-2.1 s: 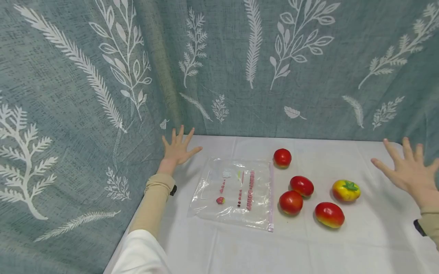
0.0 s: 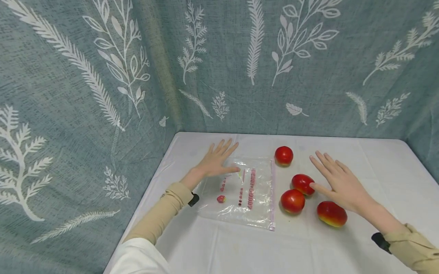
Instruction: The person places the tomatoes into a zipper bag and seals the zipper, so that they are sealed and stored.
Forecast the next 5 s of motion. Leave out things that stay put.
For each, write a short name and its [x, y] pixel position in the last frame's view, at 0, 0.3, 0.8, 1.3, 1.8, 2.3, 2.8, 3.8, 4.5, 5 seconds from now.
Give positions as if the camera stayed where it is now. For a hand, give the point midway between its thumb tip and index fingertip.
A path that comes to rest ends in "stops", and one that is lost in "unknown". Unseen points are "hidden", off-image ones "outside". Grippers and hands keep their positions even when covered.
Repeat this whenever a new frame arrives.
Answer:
left hand: [229, 155] [237, 160] [244, 169] [250, 178] [254, 187] [253, 190] [252, 191] unknown
right hand: [299, 171] [287, 180] [276, 192] [266, 215] [264, 219] [264, 216] [262, 214] stops

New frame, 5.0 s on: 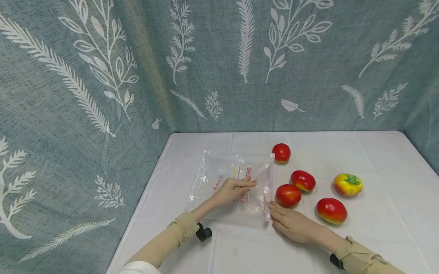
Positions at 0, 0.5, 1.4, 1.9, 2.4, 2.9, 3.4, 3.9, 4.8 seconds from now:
right hand: [258, 213] [258, 213] [258, 211] [259, 210] [258, 211] [266, 200] [273, 192] [278, 190] [277, 188]

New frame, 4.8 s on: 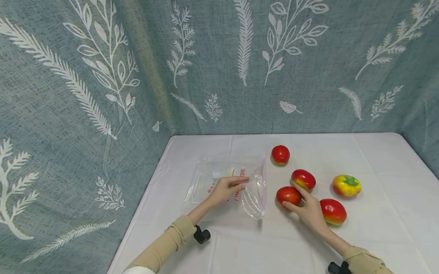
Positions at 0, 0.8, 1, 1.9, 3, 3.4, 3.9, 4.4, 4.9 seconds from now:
orange-red tomato: [289, 198] [287, 198] [285, 199] [282, 199] [285, 189] [283, 188] [277, 188] [271, 188] [268, 188]
right hand: [276, 189] [275, 193] [274, 193] [271, 193] [274, 185] [272, 183] [267, 183] [261, 184] [257, 183]

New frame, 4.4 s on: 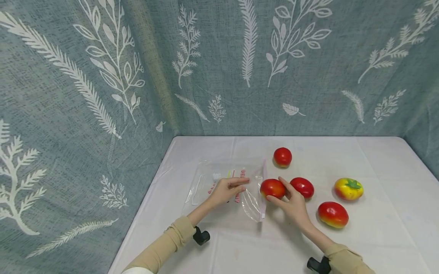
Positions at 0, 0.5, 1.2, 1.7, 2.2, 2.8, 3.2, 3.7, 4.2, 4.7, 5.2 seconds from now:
orange-red tomato: [273, 190] [270, 189] [263, 191] [260, 191] [258, 190] [256, 188] [254, 186] [253, 187] [249, 189] stops
right hand: [263, 185] [259, 184] [253, 186] [250, 187] [248, 186] [245, 184] [243, 184] [244, 184] [246, 183] [248, 183] [254, 182]

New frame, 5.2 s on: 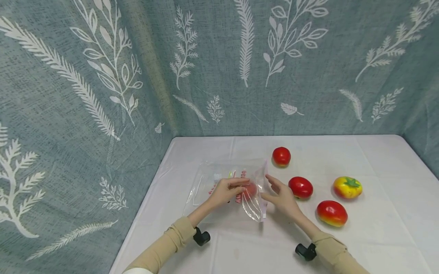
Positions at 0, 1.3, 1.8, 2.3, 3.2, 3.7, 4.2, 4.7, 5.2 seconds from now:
deep red oval tomato: [300, 188] [300, 188] [300, 188] [300, 188] [300, 186] [299, 184] [300, 182] [300, 179] [298, 176]
right hand: [253, 182] [272, 173] [286, 170] [290, 177] [287, 183] [286, 182] [287, 179] [286, 175] [286, 173]

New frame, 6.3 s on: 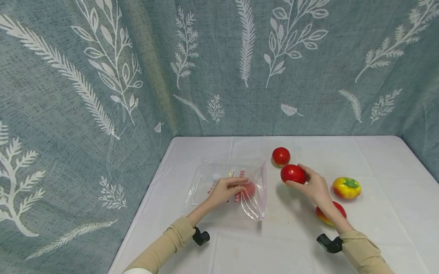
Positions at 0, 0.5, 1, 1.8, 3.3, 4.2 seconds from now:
deep red oval tomato: [294, 175] [289, 176] [283, 178] [275, 180] [266, 183] [261, 184]
right hand: [283, 171] [278, 172] [272, 174] [265, 176] [255, 179] [250, 181]

